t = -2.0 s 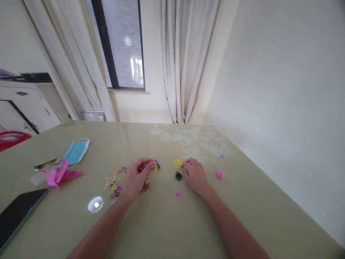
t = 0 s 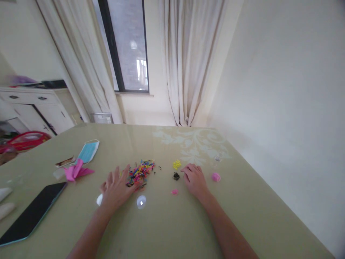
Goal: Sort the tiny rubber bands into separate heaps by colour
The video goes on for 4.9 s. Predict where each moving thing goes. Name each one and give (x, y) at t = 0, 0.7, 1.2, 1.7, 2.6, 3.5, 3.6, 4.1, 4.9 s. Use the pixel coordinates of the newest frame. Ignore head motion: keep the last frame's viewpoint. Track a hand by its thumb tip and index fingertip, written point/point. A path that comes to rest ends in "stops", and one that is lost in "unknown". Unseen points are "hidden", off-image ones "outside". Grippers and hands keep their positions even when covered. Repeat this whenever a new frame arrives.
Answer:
blue rubber band: hidden hidden hidden hidden (170, 176) (191, 162) (191, 162) hidden hidden
heap of mixed-colour rubber bands: (139, 173) (144, 169) (147, 171) (144, 169) stops
left hand: (140, 178)/(131, 166) (145, 165)/(144, 163) (147, 162)/(148, 161) (152, 173)/(154, 173) (169, 175)/(169, 176) (162, 175)/(164, 171) (160, 175)/(164, 168) (157, 170)/(160, 171) (171, 176)/(171, 175)
right hand: (186, 173)/(181, 173) (179, 178)/(172, 178) (182, 174)/(175, 173) (185, 173)/(178, 172) (171, 177)/(169, 175) (193, 163)/(191, 167) (194, 161)/(192, 163) (198, 164)/(194, 168) (174, 178)/(172, 173)

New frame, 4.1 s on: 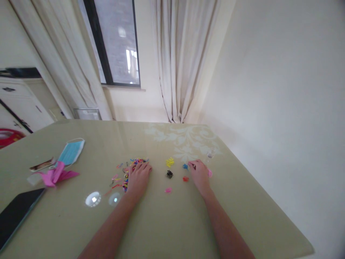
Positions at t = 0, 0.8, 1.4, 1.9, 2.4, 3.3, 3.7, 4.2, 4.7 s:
pink rubber band: hidden hidden hidden hidden hidden hidden (158, 171) (167, 178) (166, 180)
left hand: (149, 169)/(152, 170) (164, 176)/(164, 175) (164, 177)/(164, 176) (163, 175)/(165, 178) (146, 169)/(148, 166) (141, 163)/(144, 161) (157, 169)/(156, 167) (165, 179)/(165, 178) (164, 178)/(164, 179)
right hand: (190, 161)/(187, 165) (167, 178)/(165, 172) (167, 179)/(165, 180) (170, 175)/(169, 181) (173, 172)/(171, 174) (172, 172)/(169, 173) (168, 175)/(167, 171) (169, 177)/(167, 178) (167, 181)/(166, 180)

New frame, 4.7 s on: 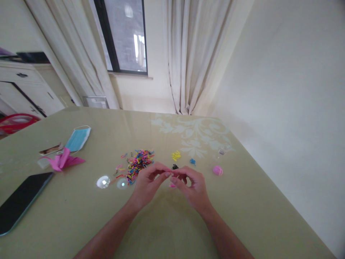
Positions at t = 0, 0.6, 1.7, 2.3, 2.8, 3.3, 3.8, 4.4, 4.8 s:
pink rubber band: (172, 175) (173, 174) (173, 182) hidden hidden hidden hidden hidden hidden
blue rubber band: hidden hidden hidden (157, 159) (173, 175) (173, 175) (194, 160) hidden hidden
left hand: (170, 173)/(170, 173) (168, 170)/(169, 172) (152, 156)/(155, 152) (156, 158)/(156, 157) (170, 174)/(169, 172) (170, 173)/(171, 174) (148, 163)/(148, 160) (146, 157)/(146, 155) (147, 156)/(148, 157)
right hand: (173, 176)/(171, 175) (176, 174)/(174, 178) (174, 181)/(170, 183) (173, 176)/(171, 176) (176, 174)/(174, 175) (175, 176)/(173, 176) (196, 158)/(194, 161) (189, 160)/(186, 162) (182, 165)/(180, 166)

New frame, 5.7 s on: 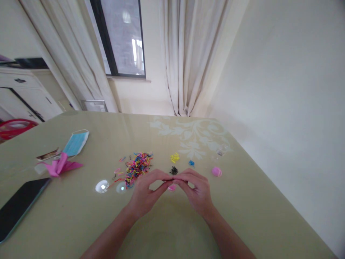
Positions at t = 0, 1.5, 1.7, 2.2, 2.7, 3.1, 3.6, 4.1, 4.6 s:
black rubber band: (173, 180) (176, 169) (175, 169) hidden hidden hidden hidden hidden hidden
black rubber band: hidden hidden hidden (154, 156) (170, 173) (176, 176) (181, 177) (175, 169) hidden
left hand: (170, 181)/(172, 180) (150, 166)/(152, 165) (151, 164)/(153, 166) (151, 157)/(152, 156) (165, 172)/(166, 173) (165, 171)/(169, 171) (146, 169)/(148, 167) (147, 165)/(149, 165) (153, 161)/(155, 161)
right hand: (176, 180)/(172, 178) (178, 167)/(176, 169) (177, 168)/(174, 168) (176, 169)/(173, 169) (172, 180)/(172, 175) (179, 179)/(176, 178) (186, 180)/(183, 175) (179, 169)/(175, 167) (177, 170)/(175, 168)

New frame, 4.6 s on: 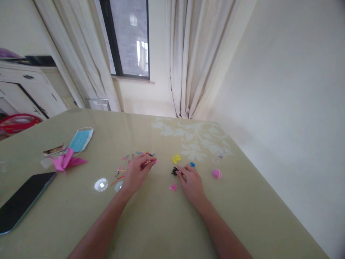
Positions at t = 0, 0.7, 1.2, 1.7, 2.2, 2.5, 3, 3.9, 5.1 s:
pink rubber band: (155, 160) (172, 176) (173, 177) (180, 175) (173, 185) (173, 185) hidden hidden hidden
light pink rubber band: hidden hidden hidden hidden hidden hidden (158, 164) (174, 178) (175, 180)
left hand: (155, 160)/(156, 161) (168, 176)/(171, 175) (169, 176)/(172, 173) (153, 169)/(152, 167) (149, 167)/(150, 168) (148, 165)/(149, 167) (158, 162)/(159, 160) (174, 177)/(175, 178) (174, 179)/(174, 182)
right hand: (178, 170)/(175, 168) (176, 179)/(174, 175) (177, 178)/(177, 178) (183, 175)/(182, 178) (174, 184)/(173, 186) (175, 185)/(173, 186) (172, 179)/(171, 179) (177, 178)/(174, 177) (179, 179)/(177, 180)

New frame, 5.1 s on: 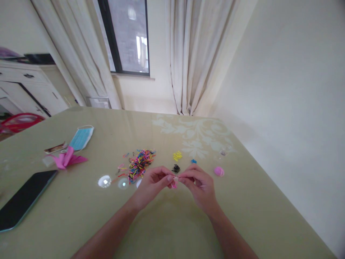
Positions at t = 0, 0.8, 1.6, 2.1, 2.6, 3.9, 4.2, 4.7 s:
left hand: (175, 177)/(175, 180) (148, 164)/(149, 165) (148, 158)/(148, 160) (146, 157)/(148, 156) (147, 157)/(150, 154) (175, 178)/(172, 177) (174, 179)/(172, 178) (166, 168)/(166, 165)

